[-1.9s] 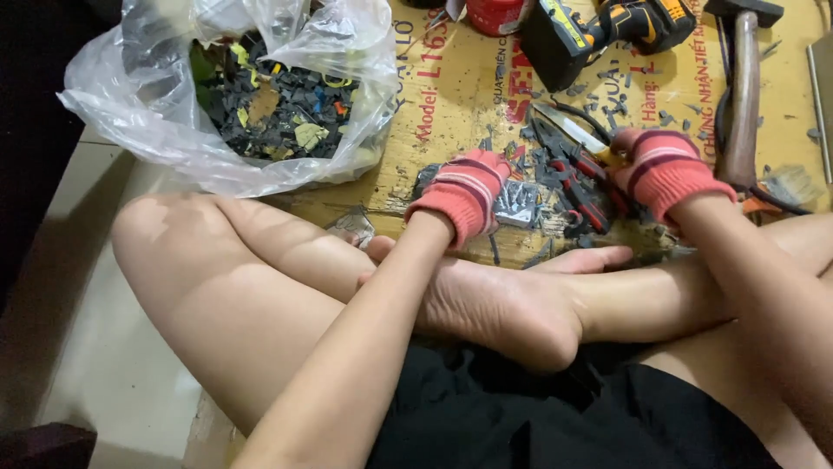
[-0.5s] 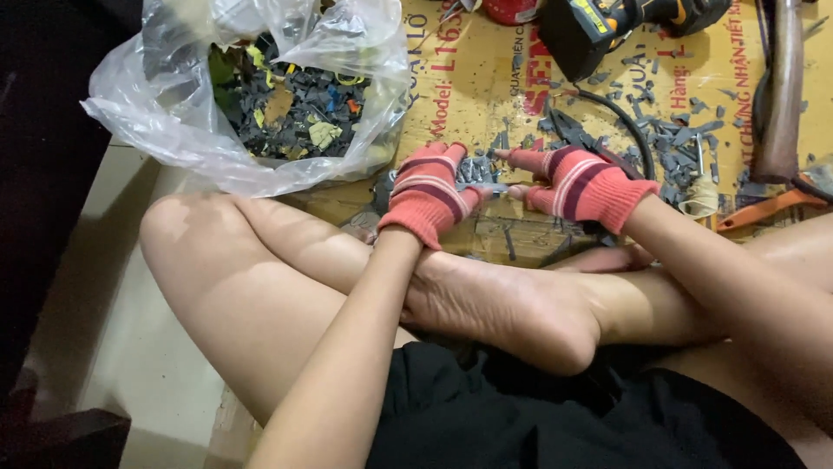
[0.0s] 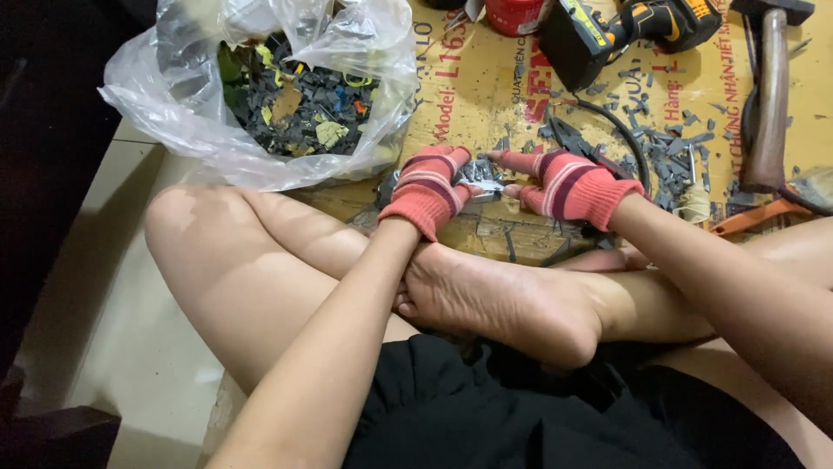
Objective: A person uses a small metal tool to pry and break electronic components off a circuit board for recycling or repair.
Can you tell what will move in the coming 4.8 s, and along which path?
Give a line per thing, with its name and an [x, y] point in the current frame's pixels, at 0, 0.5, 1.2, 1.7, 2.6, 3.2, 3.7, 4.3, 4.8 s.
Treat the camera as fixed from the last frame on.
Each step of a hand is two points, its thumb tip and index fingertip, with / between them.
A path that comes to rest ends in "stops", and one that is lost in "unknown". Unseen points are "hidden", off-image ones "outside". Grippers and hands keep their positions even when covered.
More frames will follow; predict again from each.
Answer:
yellow-handled knife: [526, 193] [522, 191] [523, 176] [521, 172] [508, 159] [499, 143] [572, 126] [539, 146] [549, 165]
left hand: [476, 188]/[468, 163] [474, 179]/[467, 164] [470, 168]/[471, 159] [470, 165]/[472, 159] [483, 189]/[469, 164] [483, 186]/[464, 152] [475, 201]/[454, 153] [480, 189]/[451, 165] [486, 193]/[484, 140]
right hand: [504, 192]/[493, 159] [501, 192]/[490, 159] [502, 173]/[491, 153] [500, 170]/[488, 153] [504, 170]/[482, 152] [495, 159]/[473, 144] [550, 139]/[548, 115] [548, 154]/[532, 152] [540, 163]/[549, 172]

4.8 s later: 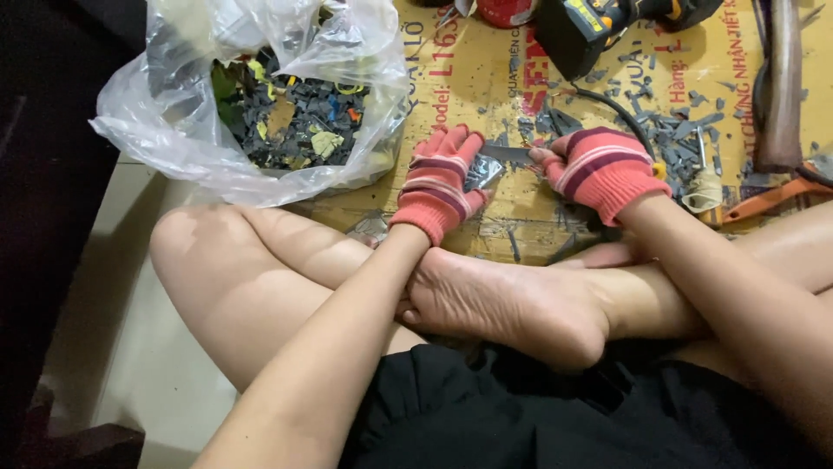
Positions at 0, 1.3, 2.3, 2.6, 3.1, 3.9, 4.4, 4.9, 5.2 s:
yellow-handled knife: [549, 158] [551, 160] [552, 169] [552, 161] [576, 159] [588, 158] [567, 163] [577, 153] [570, 153]
left hand: [485, 191]/[480, 137] [489, 191]/[491, 151] [486, 193]/[489, 155] [484, 192]/[487, 153] [481, 184]/[475, 147] [461, 197]/[433, 164] [477, 196]/[446, 160] [492, 191]/[461, 148] [500, 188]/[466, 144]
right hand: [538, 156]/[549, 164] [546, 161]/[553, 176] [546, 165]/[556, 177] [542, 165]/[554, 178] [567, 157]/[570, 171] [566, 169]/[560, 171] [559, 173]/[567, 171] [569, 151]/[574, 168] [560, 154]/[567, 166]

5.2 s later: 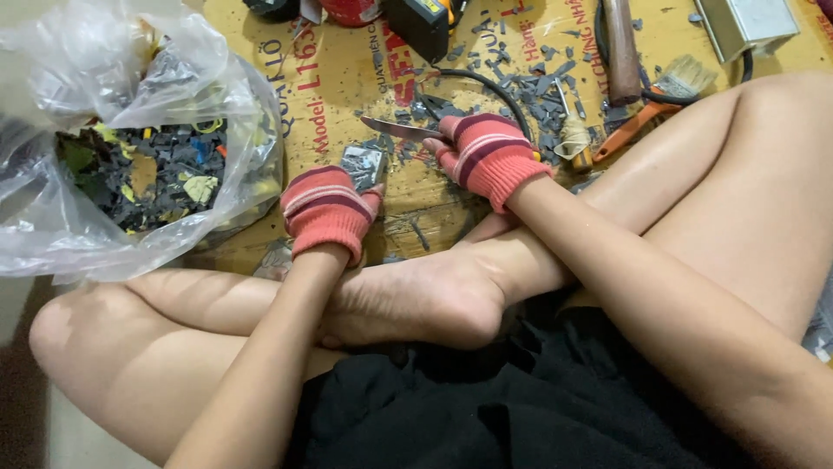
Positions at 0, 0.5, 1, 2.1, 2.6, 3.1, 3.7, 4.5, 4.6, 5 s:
yellow-handled knife: [442, 137] [434, 125] [424, 160] [429, 161] [434, 166] [431, 162] [432, 161] [433, 164] [434, 154] [435, 162]
left hand: [386, 187]/[342, 153] [375, 190]/[334, 154] [373, 188]/[338, 155] [377, 190]/[358, 158] [379, 188]/[366, 166] [380, 187]/[366, 157] [381, 189]/[368, 158] [383, 187]/[368, 157] [382, 188]/[361, 152] [383, 188]/[359, 151]
right hand: [432, 141]/[445, 149] [432, 132]/[438, 135] [413, 152]/[432, 169] [420, 161]/[441, 170] stops

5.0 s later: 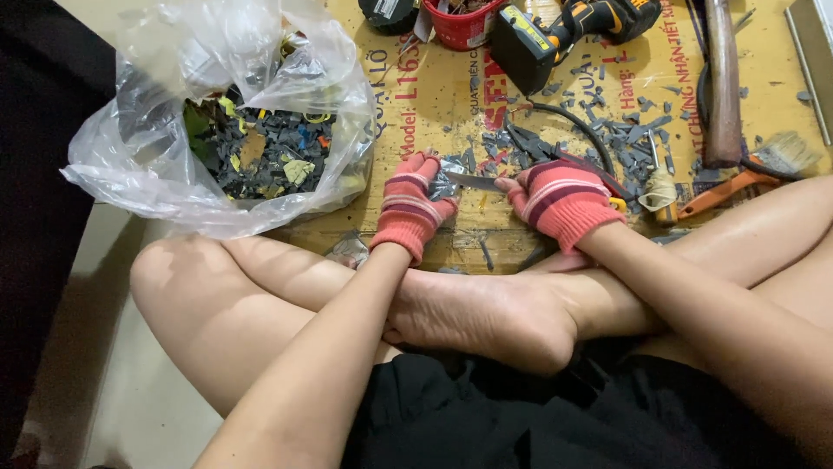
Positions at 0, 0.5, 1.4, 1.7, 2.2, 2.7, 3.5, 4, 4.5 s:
yellow-handled knife: [514, 188] [511, 192] [551, 186] [554, 189] [553, 192] [568, 157] [561, 163] [544, 186] [535, 178]
grey potted circuit board module: [432, 195] [432, 196] [432, 202] [436, 200] [442, 191] [437, 187] [453, 172] [454, 190] [449, 197]
left hand: [455, 202]/[440, 164] [451, 203]/[438, 164] [423, 169]/[421, 172] [438, 181]/[422, 171] [473, 200]/[420, 168] [460, 202]/[412, 200] [474, 163]/[447, 171] [476, 205]/[435, 184] [448, 213]/[422, 198]
right hand: [505, 184]/[522, 200] [506, 191]/[520, 205] [553, 213]/[556, 188] [554, 213]/[554, 188] [550, 211]/[550, 196] [564, 183]/[557, 180] [555, 178]/[552, 172] [537, 185]/[540, 193] [543, 203]/[536, 168]

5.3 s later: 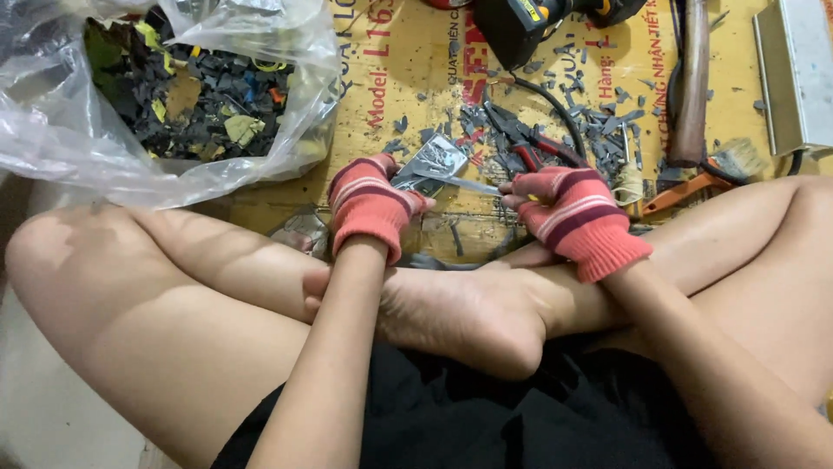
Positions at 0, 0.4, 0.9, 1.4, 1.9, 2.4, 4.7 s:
yellow-handled knife: [508, 194] [508, 190] [526, 177] [533, 181] [529, 183] [529, 186] [823, 63]
grey potted circuit board module: [416, 180] [417, 178] [419, 176] [424, 178] [427, 175] [426, 175] [420, 113]
left hand: [425, 201]/[397, 172] [425, 192]/[397, 164] [425, 195]/[401, 167] [434, 198]/[404, 159] [448, 190]/[414, 152] [450, 189]/[415, 149] [441, 129]/[394, 108]
right hand: [516, 201]/[505, 192] [513, 192]/[510, 188] [528, 180]/[519, 173] [536, 183]/[529, 178] [535, 187]/[531, 181] [534, 189]/[529, 183] [765, 106]/[796, 78]

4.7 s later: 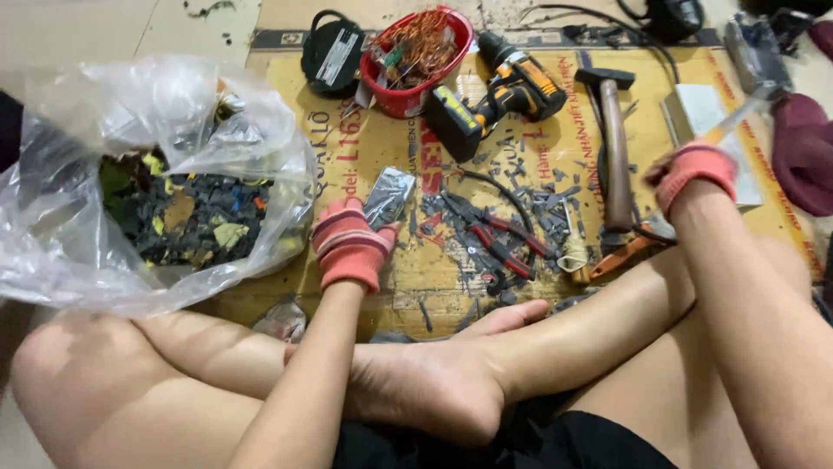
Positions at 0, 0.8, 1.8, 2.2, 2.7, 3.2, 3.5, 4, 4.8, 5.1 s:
yellow-handled knife: [708, 139] [734, 144] [534, 168] [543, 183] [543, 195] [535, 205] [560, 219] [524, 210] [462, 247] [457, 245]
grey potted circuit board module: [380, 210] [375, 209] [381, 207] [383, 205] [380, 246] [392, 250] [394, 256] [380, 258] stops
left hand: [398, 222]/[358, 207] [390, 226]/[351, 210] [402, 219]/[361, 193] [404, 222]/[369, 193] [382, 270]/[376, 229] [388, 277]/[395, 236] [396, 278]/[400, 240] [383, 274]/[380, 240] [392, 278]/[378, 246] [391, 277]/[378, 246]
right hand: [673, 175]/[692, 150] [674, 169]/[673, 186] [557, 193]/[556, 188] [536, 212]/[533, 212] [525, 226]/[525, 226] [529, 208]/[517, 234] [532, 224]/[533, 215] [523, 214]/[511, 215] [450, 248]/[462, 259] [446, 255]/[459, 265]

